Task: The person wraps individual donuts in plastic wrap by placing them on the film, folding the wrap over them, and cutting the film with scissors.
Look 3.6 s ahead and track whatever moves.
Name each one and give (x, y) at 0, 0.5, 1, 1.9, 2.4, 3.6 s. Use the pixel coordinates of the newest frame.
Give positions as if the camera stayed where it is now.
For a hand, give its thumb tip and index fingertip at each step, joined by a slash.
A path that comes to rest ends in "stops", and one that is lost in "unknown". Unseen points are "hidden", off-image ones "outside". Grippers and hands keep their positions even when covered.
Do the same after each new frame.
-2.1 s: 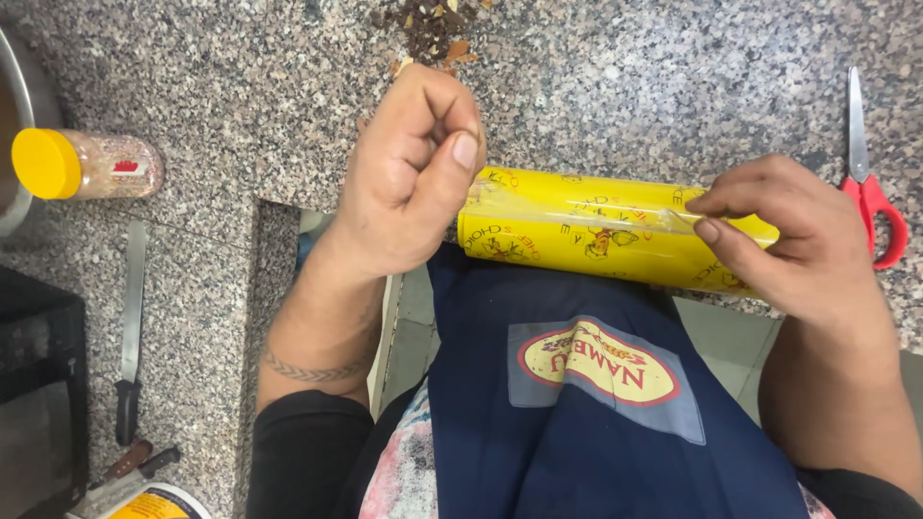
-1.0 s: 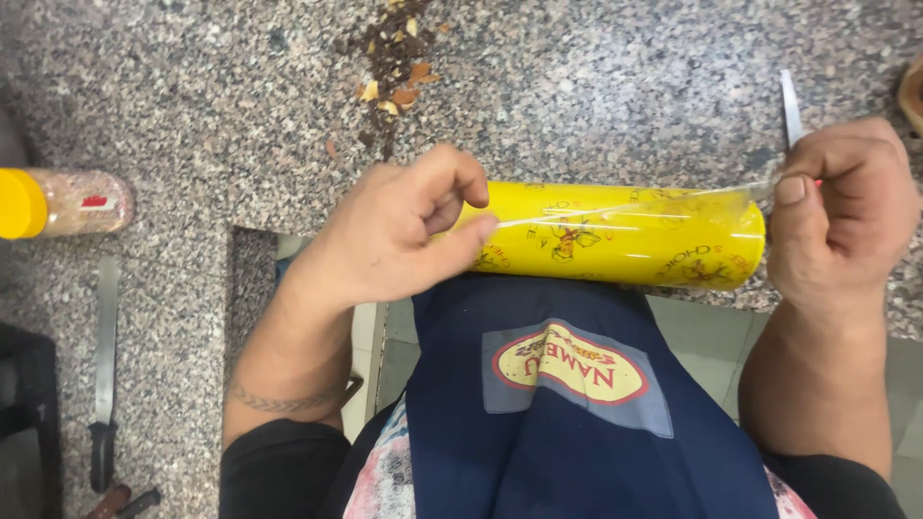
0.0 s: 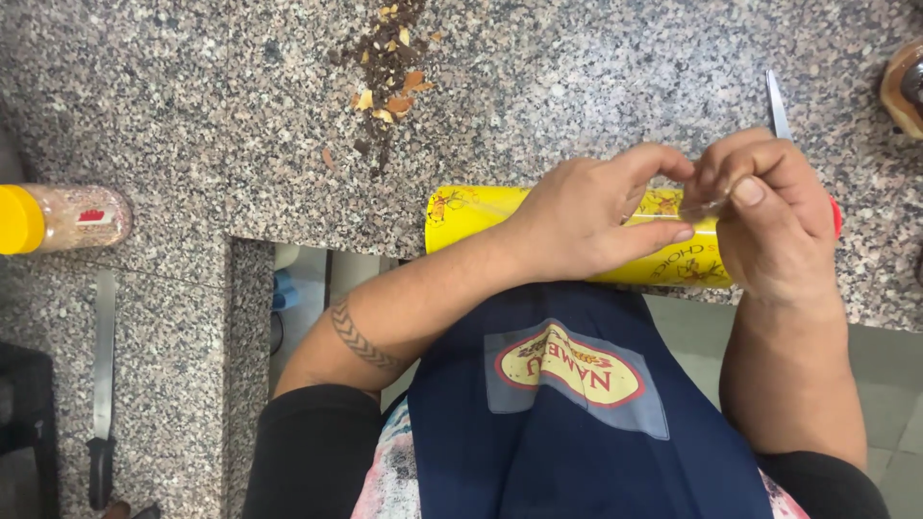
left hand: (682, 233)/(683, 164) (691, 211)/(699, 184) (697, 205)/(711, 185) (683, 220)/(694, 199) (676, 204)/(683, 196) (642, 210)/(647, 203)
right hand: (749, 186)/(732, 199) (745, 190)/(721, 203) (721, 208)/(745, 198) (757, 213)/(772, 221) (870, 194)/(859, 206) outside

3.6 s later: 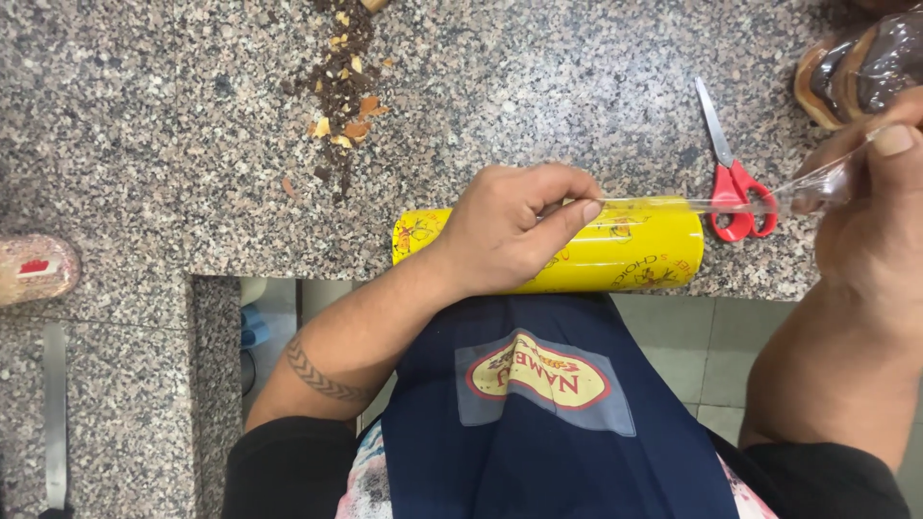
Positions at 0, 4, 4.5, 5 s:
yellow roll of plastic wrap: (551, 248) (514, 181) stops
chocolate-glazed donut with sprinkles: hidden outside outside (440, 60)
metal bench scraper with wooden handle: hidden outside (440, 38) (448, 96)
left hand: (590, 208)/(594, 200) outside outside (457, 57)/(463, 16)

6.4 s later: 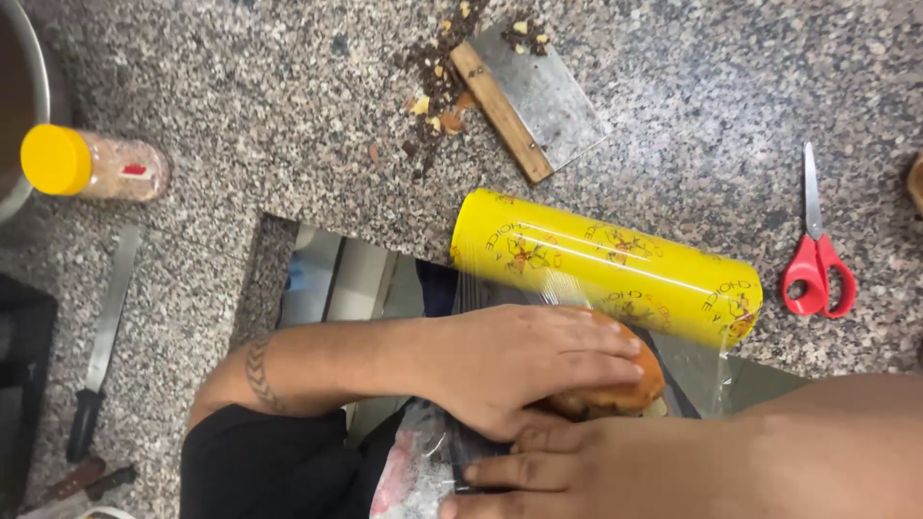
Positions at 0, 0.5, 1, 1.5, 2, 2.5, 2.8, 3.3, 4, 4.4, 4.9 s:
chocolate-glazed donut with sprinkles: (598, 363) (585, 346) (593, 338) (593, 342) (587, 346) (591, 338) (601, 350) (597, 344) (600, 332) (597, 332) (605, 322)
metal bench scraper with wooden handle: (528, 98) (528, 98) (528, 98) (528, 98) (528, 98) (528, 98) (528, 98) (546, 56) (472, 18) stops
left hand: (561, 435)/(631, 375) (525, 450)/(600, 359) (527, 441)/(613, 359) (387, 492)/(467, 394) (520, 270)/(513, 250) (586, 240)/(573, 228) (535, 137)/(525, 104) (556, 148)/(558, 99) (373, 143)/(321, 103) (426, 292)/(423, 199) (484, 431)/(500, 337)
right hand: outside/(464, 509) outside/(769, 453) (668, 261)/(661, 259) (579, 289)/(573, 291) (574, 304)/(563, 294) (590, 301)/(590, 250) (601, 313)/(593, 305) (590, 309)/(582, 303) (593, 297)/(584, 289) (592, 292)/(580, 284) (597, 279)/(584, 275)

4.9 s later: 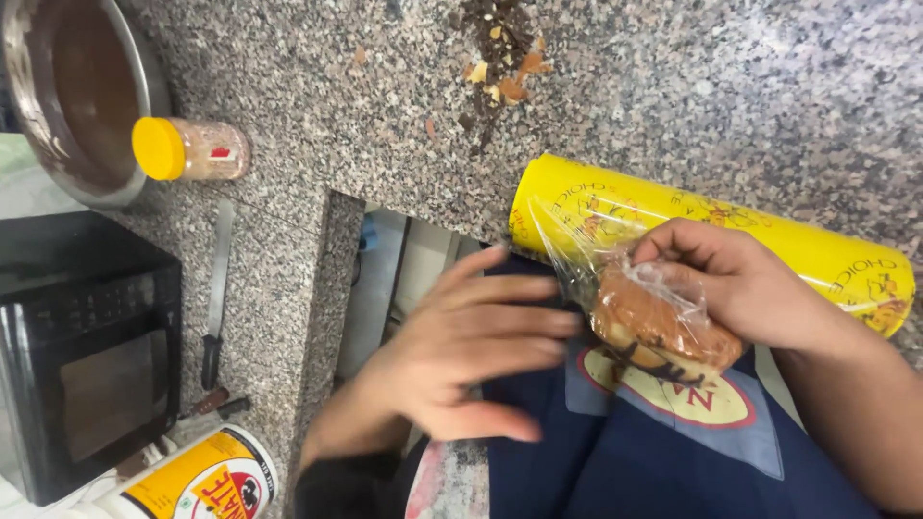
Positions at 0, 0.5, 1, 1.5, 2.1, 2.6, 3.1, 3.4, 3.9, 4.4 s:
yellow roll of plastic wrap: (707, 242) (707, 242) (707, 242) (686, 245) (682, 252) (689, 258) (689, 258) (689, 258) (683, 263) (672, 291)
chocolate-glazed donut with sprinkles: (663, 320) (667, 330) (676, 294) (686, 266) (716, 256) (692, 285) (643, 313) (629, 327) (721, 244) (780, 226)
left hand: (534, 440)/(553, 348) (628, 357)/(711, 309) (634, 315)/(685, 259) (562, 286)/(550, 197) (582, 270)/(572, 240) (521, 201)/(521, 191) (703, 191)/(716, 182) (694, 263)/(713, 249) (627, 277)/(653, 190) (660, 233)/(660, 208)
right hand: (657, 273)/(642, 268) (669, 281)/(631, 240) (668, 357)/(693, 213) (675, 310)/(690, 235) (700, 289)/(745, 218) (683, 321)/(708, 256) (635, 347)/(627, 298) (622, 351)/(606, 323) (710, 281)/(743, 214) (814, 255)/(794, 156)

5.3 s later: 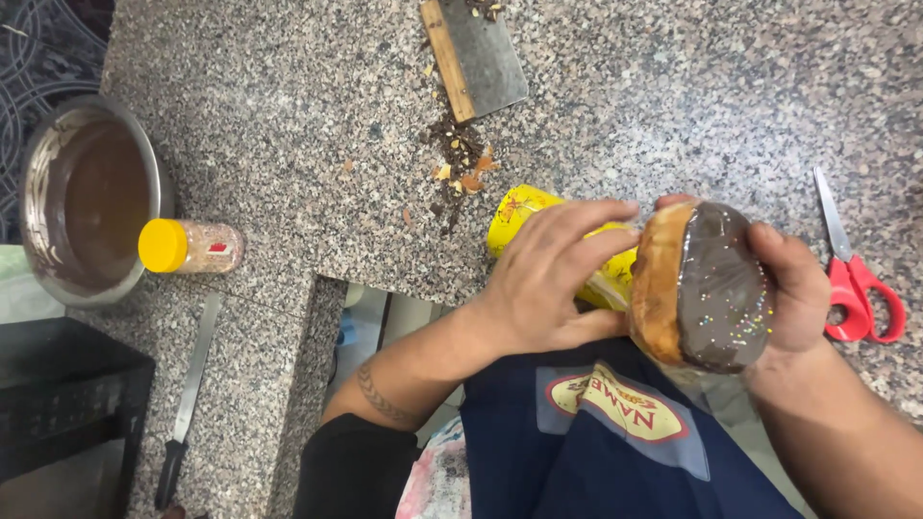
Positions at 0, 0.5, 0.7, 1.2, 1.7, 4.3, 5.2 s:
chocolate-glazed donut with sprinkles: (702, 285) (669, 314) (667, 315) (635, 241) (636, 240) (661, 181) (632, 155)
red-handled scissors: (847, 265) (847, 265) (847, 265) (847, 265) (847, 265) hidden (754, 257)
left hand: (633, 321)/(637, 245) (639, 316)/(693, 291) (638, 313)/(681, 280) (628, 274)/(614, 203) (630, 272)/(618, 198) (652, 220)/(649, 171) (619, 185)/(624, 153)
right hand: (760, 228)/(672, 207) (714, 202)/(635, 228) (725, 194)/(628, 227) (726, 296)/(744, 218) (765, 286)/(759, 277) unknown

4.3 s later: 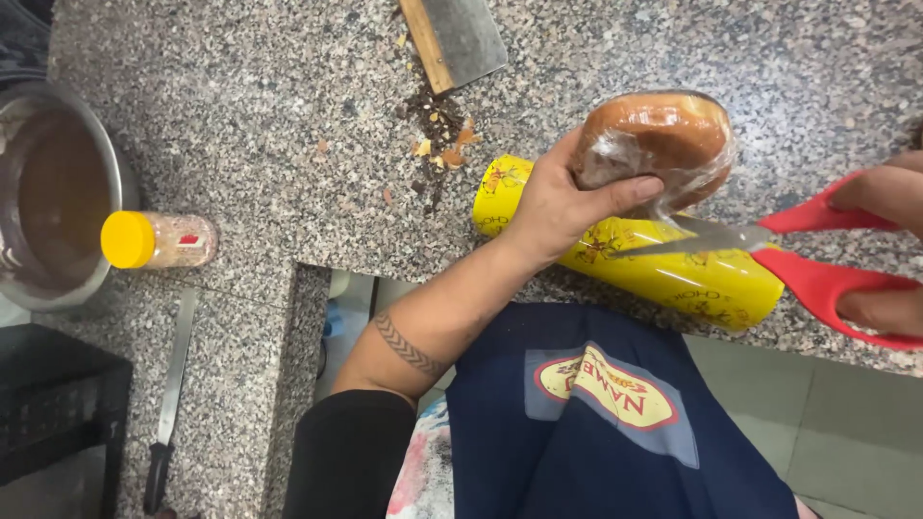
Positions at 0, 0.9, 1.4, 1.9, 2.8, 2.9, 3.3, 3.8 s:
chocolate-glazed donut with sprinkles: (655, 150) (625, 124) (605, 112) (688, 209) (712, 259) (708, 267) (680, 274) outside
red-handled scissors: hidden (733, 229) (734, 234) (836, 224) stops
left hand: (647, 191)/(642, 141) (613, 156)/(615, 123) (594, 147)/(597, 120) (670, 251)/(670, 179) (755, 278)/(775, 211) (724, 259)/(747, 219) (669, 165)/(725, 186) (640, 194)/(633, 160)

